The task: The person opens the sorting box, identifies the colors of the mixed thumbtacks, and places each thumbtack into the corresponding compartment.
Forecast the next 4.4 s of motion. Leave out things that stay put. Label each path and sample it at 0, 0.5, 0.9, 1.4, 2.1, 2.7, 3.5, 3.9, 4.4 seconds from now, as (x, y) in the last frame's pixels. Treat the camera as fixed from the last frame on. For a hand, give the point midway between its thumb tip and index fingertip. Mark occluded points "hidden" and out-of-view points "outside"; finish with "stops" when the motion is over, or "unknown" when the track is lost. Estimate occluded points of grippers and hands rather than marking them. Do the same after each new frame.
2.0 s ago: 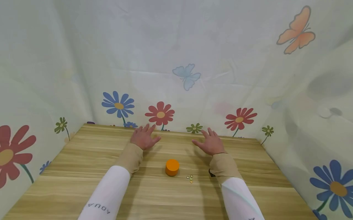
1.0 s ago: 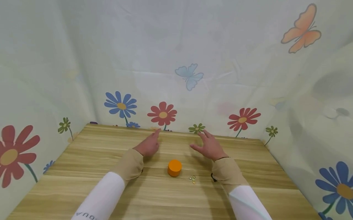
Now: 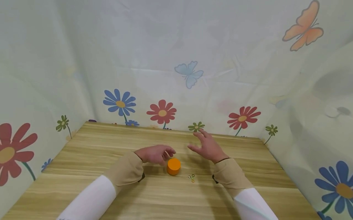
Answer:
left hand: (173, 158) (178, 164) (178, 166) stops
right hand: (193, 140) (193, 141) (191, 143) (189, 146) (178, 159) (176, 164) stops

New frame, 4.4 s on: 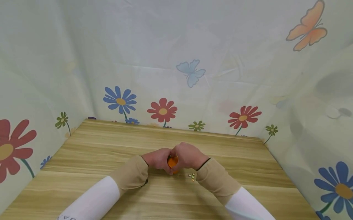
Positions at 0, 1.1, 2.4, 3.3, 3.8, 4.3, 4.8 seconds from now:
orange round tin lid: (174, 162) (173, 162) (174, 161) (181, 158) (183, 156) (187, 149) (189, 153)
right hand: (176, 163) (175, 163) (176, 160) (183, 158) (184, 154) (188, 150) (190, 153)

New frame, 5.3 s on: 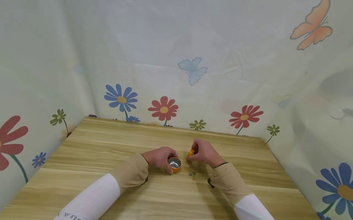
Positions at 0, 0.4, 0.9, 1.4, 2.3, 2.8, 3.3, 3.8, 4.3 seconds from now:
right hand: (193, 153) (192, 152) (192, 153) (194, 155) (195, 156) (195, 155) (195, 154) (192, 163) (193, 171)

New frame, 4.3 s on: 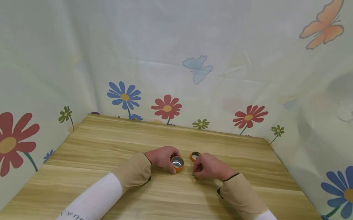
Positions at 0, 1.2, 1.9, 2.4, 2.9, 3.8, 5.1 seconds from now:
blue thumbtack: (193, 174) (193, 174) hidden hidden hidden (189, 161) (197, 151)
right hand: (196, 171) (196, 172) (196, 171) (197, 170) (194, 169) (193, 161) (199, 152)

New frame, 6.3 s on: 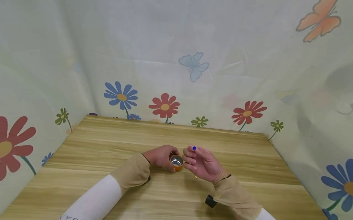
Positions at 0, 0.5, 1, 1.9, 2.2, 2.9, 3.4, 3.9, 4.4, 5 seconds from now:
blue thumbtack: (194, 148) (195, 148) (187, 148) (178, 156) hidden hidden hidden hidden hidden hidden
right hand: (196, 149) (196, 149) (192, 151) (182, 156) (179, 157) (179, 159) (178, 159) (178, 159) (182, 157) (197, 164)

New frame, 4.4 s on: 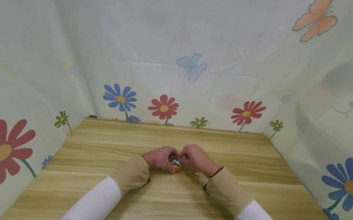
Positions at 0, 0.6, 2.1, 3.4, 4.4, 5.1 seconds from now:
black thumbtack: (196, 172) hidden (191, 155) (195, 150) stops
right hand: (182, 158) (196, 165) (193, 155) (197, 151) stops

